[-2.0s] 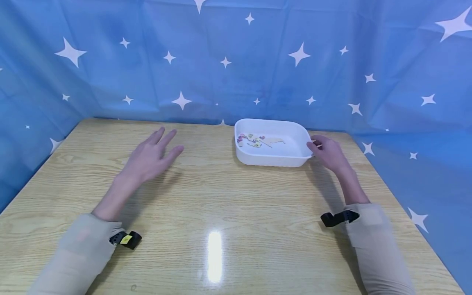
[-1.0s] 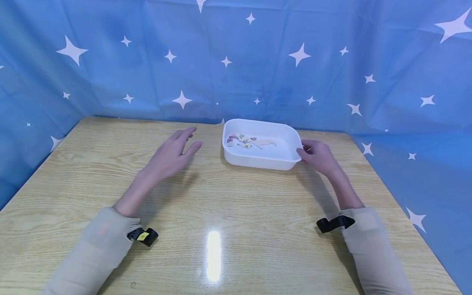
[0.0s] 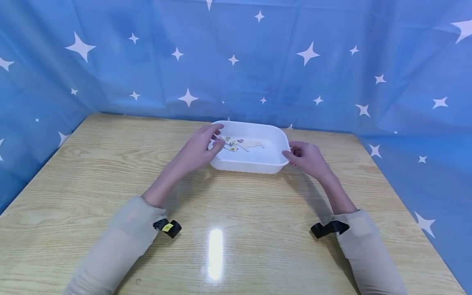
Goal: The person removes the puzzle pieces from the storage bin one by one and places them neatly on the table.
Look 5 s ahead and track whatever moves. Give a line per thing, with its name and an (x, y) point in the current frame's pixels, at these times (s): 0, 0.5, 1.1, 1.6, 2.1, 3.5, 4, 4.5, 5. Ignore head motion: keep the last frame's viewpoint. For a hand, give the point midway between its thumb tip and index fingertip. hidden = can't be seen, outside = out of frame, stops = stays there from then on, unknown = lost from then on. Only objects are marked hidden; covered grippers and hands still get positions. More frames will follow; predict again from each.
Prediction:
long white and blue puzzle piece: (251, 144) (251, 144) (251, 144) (251, 144) (253, 149) (261, 145) (258, 145) (254, 137) (236, 128)
left hand: (230, 134) (244, 134) (254, 137) (255, 144) (254, 151) (261, 143) (259, 140) (253, 133) (234, 126)

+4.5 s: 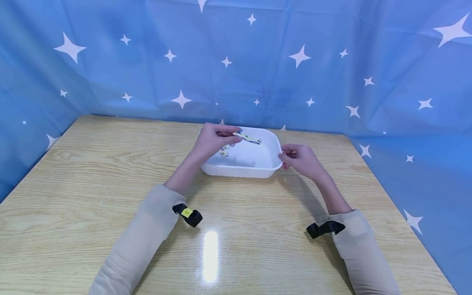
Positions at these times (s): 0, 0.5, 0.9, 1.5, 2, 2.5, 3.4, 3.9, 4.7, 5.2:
long white and blue puzzle piece: (248, 138) (230, 129) (214, 126) (188, 123) (182, 134) (182, 140) (184, 146) stops
left hand: (247, 135) (227, 127) (211, 125) (185, 122) (181, 132) (181, 139) (176, 143) (180, 133) (206, 128) (227, 137)

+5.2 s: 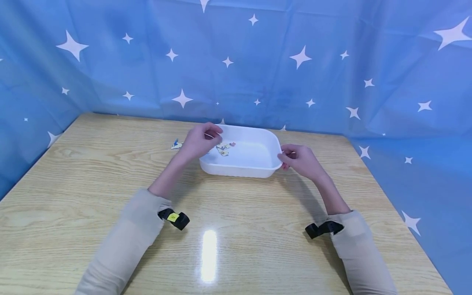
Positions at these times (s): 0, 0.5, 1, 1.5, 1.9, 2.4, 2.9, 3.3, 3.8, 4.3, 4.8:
small yellow patterned puzzle piece: (223, 152) (223, 152) (223, 152) (223, 152) (229, 154) (231, 155) (235, 153) (238, 146) (238, 138) (229, 132) (203, 127)
left hand: (227, 136) (234, 142) (236, 147) (235, 150) (232, 155) (234, 158) (238, 155) (242, 149) (242, 140) (233, 134) (205, 130)

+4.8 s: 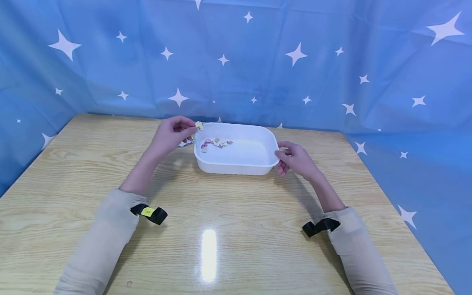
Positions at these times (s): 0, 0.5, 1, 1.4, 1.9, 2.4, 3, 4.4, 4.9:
small yellow patterned puzzle piece: (199, 125) (175, 132) (164, 138) (163, 142) stops
left hand: (201, 128) (177, 134) (165, 139) (162, 144) (161, 142) (172, 133) (196, 130) (229, 134) (229, 140)

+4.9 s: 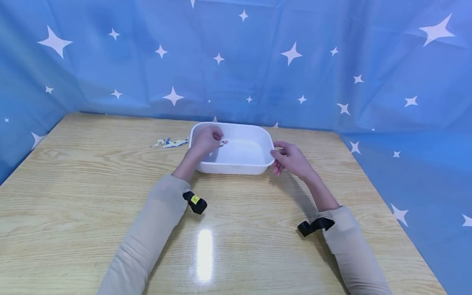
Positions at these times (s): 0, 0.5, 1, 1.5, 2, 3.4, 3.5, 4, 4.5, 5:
tiny greenish puzzle piece: hidden hidden hidden (226, 141) (227, 131) (178, 131) (172, 133) (151, 138) (146, 142) (147, 143)
left hand: (225, 140) (226, 147) (228, 150) (232, 142) (232, 130) (182, 130) (176, 131) (155, 137) (149, 142) (148, 141)

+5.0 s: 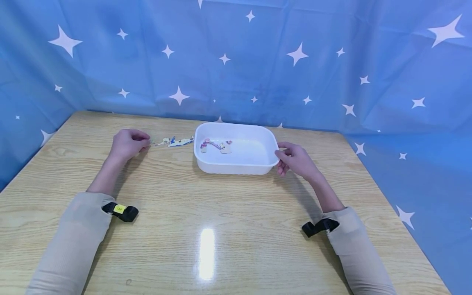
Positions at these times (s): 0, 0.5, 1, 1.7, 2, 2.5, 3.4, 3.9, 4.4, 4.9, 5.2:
small beige-backed puzzle piece: (226, 150) (226, 150) (226, 150) (226, 150) (226, 150) (226, 150) (226, 150) (230, 153) (235, 153) (234, 146) (236, 141)
left hand: (154, 140) (168, 131) (191, 129) (222, 132) (232, 134) (237, 134) (232, 149) (236, 152) (241, 148) (240, 146) (241, 140)

